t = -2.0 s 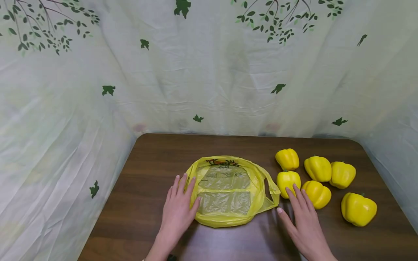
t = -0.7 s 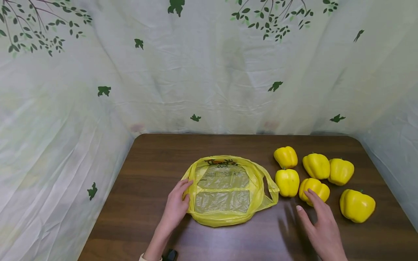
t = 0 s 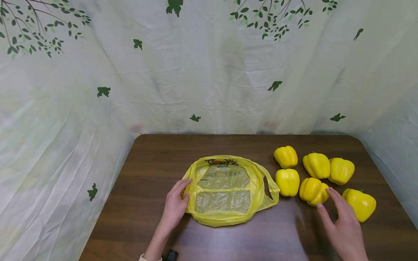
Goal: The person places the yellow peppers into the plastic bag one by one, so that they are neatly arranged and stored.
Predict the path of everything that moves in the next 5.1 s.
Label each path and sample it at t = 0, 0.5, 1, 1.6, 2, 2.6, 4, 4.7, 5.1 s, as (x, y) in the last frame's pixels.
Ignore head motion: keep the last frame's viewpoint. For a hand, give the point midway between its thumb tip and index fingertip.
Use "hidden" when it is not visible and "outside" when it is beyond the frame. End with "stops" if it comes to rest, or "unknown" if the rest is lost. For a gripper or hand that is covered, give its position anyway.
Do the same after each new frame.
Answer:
yellow bell pepper: (359, 205) (359, 205) (359, 205) (356, 203) (356, 203) (357, 204) (360, 197) (339, 192) (330, 190)
right hand: (316, 195) (332, 198) (349, 195) (353, 194) (357, 197) (358, 200) (361, 194) (339, 187) (331, 185)

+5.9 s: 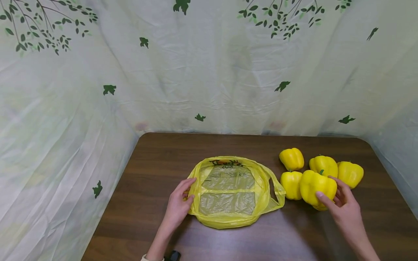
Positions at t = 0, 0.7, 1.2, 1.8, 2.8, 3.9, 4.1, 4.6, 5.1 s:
yellow bell pepper: (318, 188) (297, 187) (286, 186) (275, 183) (259, 179) (247, 177) (245, 176) (238, 175) (233, 174)
right hand: (317, 182) (296, 179) (283, 178) (269, 178) (253, 177) (239, 175) (237, 175) (230, 174) (225, 173)

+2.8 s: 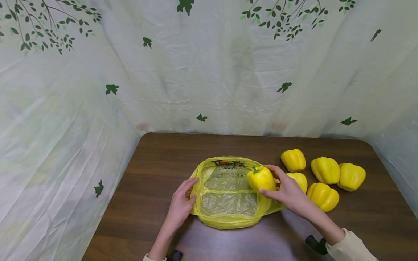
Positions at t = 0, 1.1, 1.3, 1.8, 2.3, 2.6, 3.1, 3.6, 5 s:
yellow bell pepper: (261, 180) (250, 178) (247, 177) (240, 175) (235, 174) (232, 173) (225, 172) (221, 172) (218, 173)
right hand: (255, 178) (242, 176) (239, 175) (232, 174) (227, 173) (224, 172) (218, 172) (214, 171) (209, 168)

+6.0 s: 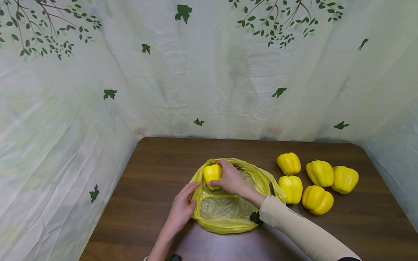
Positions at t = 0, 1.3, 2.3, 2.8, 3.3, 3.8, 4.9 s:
right hand: (207, 172) (219, 177) (233, 192) (246, 196) (259, 198) (271, 198) (304, 199)

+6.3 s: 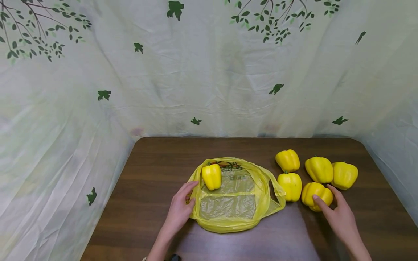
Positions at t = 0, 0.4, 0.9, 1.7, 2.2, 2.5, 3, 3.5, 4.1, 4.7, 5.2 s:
yellow bell pepper: (317, 196) (317, 196) (316, 195) (317, 194) (318, 196) (321, 197) (323, 195) (321, 194) (316, 191) (311, 190) (301, 187)
right hand: (317, 188) (317, 191) (316, 190) (317, 192) (317, 196) (320, 196) (325, 193) (324, 191) (318, 189) (312, 186) (302, 183)

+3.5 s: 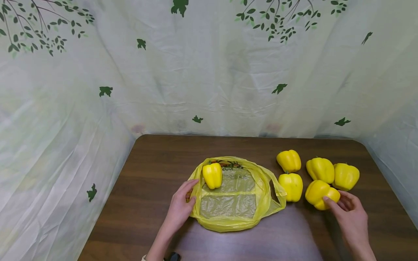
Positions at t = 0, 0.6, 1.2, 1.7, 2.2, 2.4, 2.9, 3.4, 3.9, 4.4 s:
yellow bell pepper: (322, 195) (317, 192) (312, 191) (303, 188) (291, 186) (287, 186) (276, 185) (266, 184) (259, 183) (253, 182)
right hand: (325, 192) (319, 190) (314, 187) (304, 184) (290, 182) (284, 181) (273, 179) (263, 180) (256, 180) (248, 178)

